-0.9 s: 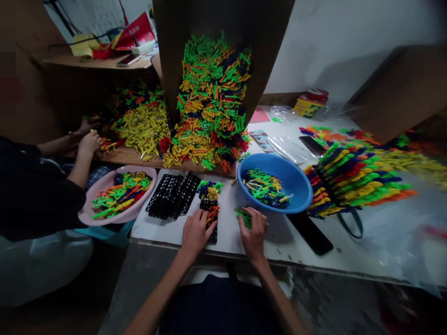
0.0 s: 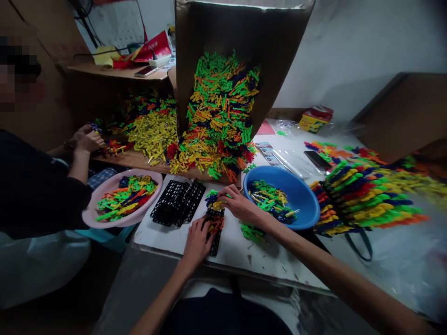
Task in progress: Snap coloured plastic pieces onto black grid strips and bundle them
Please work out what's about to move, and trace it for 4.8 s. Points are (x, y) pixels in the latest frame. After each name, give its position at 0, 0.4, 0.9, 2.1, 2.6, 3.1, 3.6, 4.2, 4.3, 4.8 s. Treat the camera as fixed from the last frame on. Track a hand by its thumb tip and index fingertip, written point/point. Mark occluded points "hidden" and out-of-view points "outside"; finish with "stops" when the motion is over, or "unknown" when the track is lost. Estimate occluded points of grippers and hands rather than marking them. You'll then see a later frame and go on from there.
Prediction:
black grid strip with coloured pieces: (214, 226) (213, 226) (209, 231) (209, 231) (214, 236) (215, 237) (216, 236) (215, 234) (216, 233) (218, 229)
bunch of orange plastic pieces: (216, 225) (215, 226) (208, 228) (204, 210) (206, 216) (205, 217) (207, 216) stops
bunch of green plastic pieces: (253, 233) (253, 233) (255, 233) (257, 226) (228, 216) (232, 221) (228, 217) (225, 212) stops
left hand: (213, 232)/(214, 222) (211, 231)/(210, 221) (199, 239)/(199, 239) (205, 217)/(205, 213) (207, 223)/(205, 218) (207, 223)/(205, 218) (208, 223)/(206, 218) (208, 223)/(206, 217) (208, 223)/(206, 217) (215, 245)/(212, 236)
right hand: (223, 201)/(217, 203) (220, 200)/(215, 195) (263, 246)/(262, 240) (251, 239)/(249, 237) (222, 219)/(222, 221) (225, 221)/(223, 220) (224, 220)/(224, 220) (224, 220)/(224, 223) (224, 220)/(224, 223) (249, 230)/(243, 225)

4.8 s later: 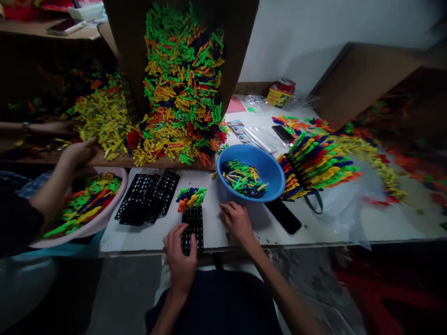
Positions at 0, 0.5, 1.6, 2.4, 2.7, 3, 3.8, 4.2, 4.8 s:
black grid strip with coloured pieces: (192, 221) (192, 221) (186, 224) (180, 221) (181, 218) (184, 216) (189, 211) (189, 212) (187, 217)
bunch of navy and yellow plastic pieces: (231, 207) (205, 212) (186, 226) (184, 219) hidden hidden hidden hidden hidden
handful of green and navy plastic pieces: hidden hidden hidden hidden hidden hidden (234, 176) (244, 182) (218, 224)
left hand: (191, 234)/(188, 225) (208, 226)/(204, 219) (185, 224)/(188, 218) (185, 219)/(186, 218) (183, 220)/(186, 220) (187, 218)/(188, 215) (191, 211)/(189, 209) (189, 214)/(188, 209) (205, 229)/(210, 218)
right hand: (224, 211)/(219, 207) (210, 224)/(208, 223) (192, 254)/(183, 241) (187, 213)/(186, 209) (185, 214)/(184, 208) (187, 209)/(185, 205) (240, 189)/(228, 173) (249, 174)/(244, 163) (224, 221)/(213, 217)

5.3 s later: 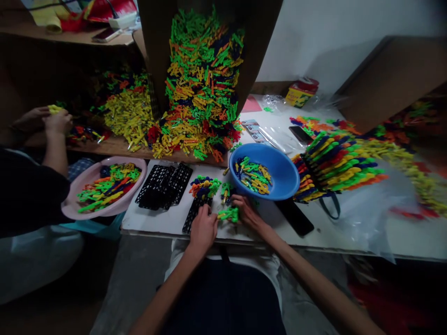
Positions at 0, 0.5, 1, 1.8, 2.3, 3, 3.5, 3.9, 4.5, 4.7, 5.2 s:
handful of green and navy plastic pieces: (229, 203) (243, 206) stops
small bunch of green plastic pieces: (226, 215) (183, 207) (186, 202) (195, 201) (198, 202) (195, 197) (188, 197) (190, 195) (189, 198) (190, 197) (190, 194)
small bunch of green plastic pieces: hidden (233, 198) (221, 196) (214, 202) (214, 203) (212, 192) (209, 191) stops
left hand: (215, 218)/(217, 220) (192, 211)/(188, 209) (193, 205)/(192, 202) (195, 203)/(197, 199) (195, 203)/(195, 199) (195, 201)/(195, 199) (194, 201)/(194, 200) (191, 201)/(193, 200) (192, 203)/(192, 199) (194, 201)/(192, 200) (192, 200)/(190, 198)
right hand: (233, 214)/(231, 205) (225, 204)/(221, 202) (210, 203)/(211, 202) (213, 205)/(210, 198) (213, 205)/(209, 199) (209, 196)/(210, 195) (209, 197)/(210, 200) (208, 197)/(210, 200) stops

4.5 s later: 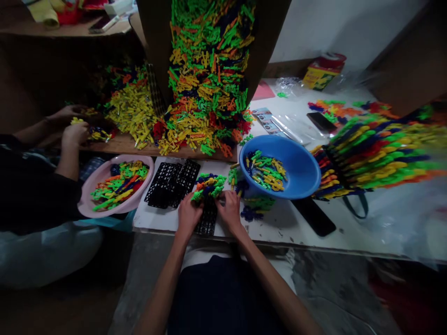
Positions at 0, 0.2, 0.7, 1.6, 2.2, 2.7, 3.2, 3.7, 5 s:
small bunch of green plastic pieces: hidden hidden hidden hidden (223, 207) (209, 199) (208, 196) hidden (203, 193)
bunch of navy plastic pieces: hidden hidden hidden (260, 228) (249, 218) (221, 195) (221, 195) (227, 196) (219, 198)
left hand: (201, 201)/(201, 197) (203, 199)/(201, 198) (201, 198)/(199, 195) (261, 206)/(262, 208) (220, 215)/(219, 212) (207, 203)/(207, 203) (208, 202)/(207, 202) unknown
right hand: (216, 196)/(218, 198) (216, 196)/(219, 198) (219, 198)/(218, 197) (277, 230)/(271, 226) (239, 216)/(240, 212) (218, 202)/(218, 201) (217, 203)/(218, 202) (219, 203)/(220, 200) (216, 204)/(215, 201)

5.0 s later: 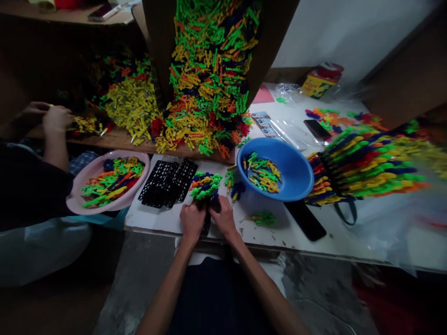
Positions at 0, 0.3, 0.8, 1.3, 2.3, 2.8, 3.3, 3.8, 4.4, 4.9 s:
bunch of green and yellow plastic pieces: (263, 219) (263, 219) (263, 219) (263, 219) (263, 219) (263, 213) (263, 207) (251, 209) (217, 208) (210, 198)
bunch of navy and yellow plastic pieces: (237, 191) (237, 191) (237, 191) (237, 191) (237, 191) (240, 189) (244, 203) (197, 227) (191, 200) (196, 199)
left hand: (204, 202)/(202, 208) (204, 201)/(202, 206) (204, 201)/(203, 205) (204, 202)/(202, 205) (202, 203)/(202, 208) (241, 204)/(239, 199) (233, 211)/(234, 201) (205, 245)/(206, 236) (197, 202)/(195, 203) (196, 203)/(196, 200)
right hand: (211, 205)/(211, 203) (214, 204)/(212, 198) (215, 203)/(214, 201) (214, 203)/(213, 198) (212, 200)/(216, 205) (253, 220)/(249, 213) (275, 217)/(275, 210) (254, 220)/(255, 221) (209, 211)/(211, 210) (208, 206)/(209, 205)

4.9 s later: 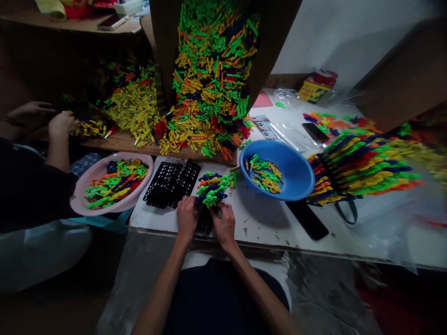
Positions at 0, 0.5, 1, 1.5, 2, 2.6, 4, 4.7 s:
bunch of green and yellow plastic pieces: (213, 198) (215, 199) (219, 206) hidden hidden hidden hidden hidden
small cluster of green plastic pieces: (233, 178) (233, 178) (233, 178) (233, 178) (233, 178) (231, 175) (231, 215) (227, 209)
left hand: (199, 203)/(200, 201) (204, 206)/(203, 203) (206, 212)/(204, 210) (219, 211)/(222, 205) (219, 208)/(222, 204) (221, 172)/(220, 172) (192, 213)/(192, 206) (212, 230)/(209, 220)
right hand: (212, 206)/(212, 206) (213, 207)/(215, 206) (217, 212)/(215, 211) (217, 211)/(215, 210) (216, 211)/(215, 209) (236, 192)/(235, 193) (228, 215)/(224, 211) (222, 211)/(221, 207)

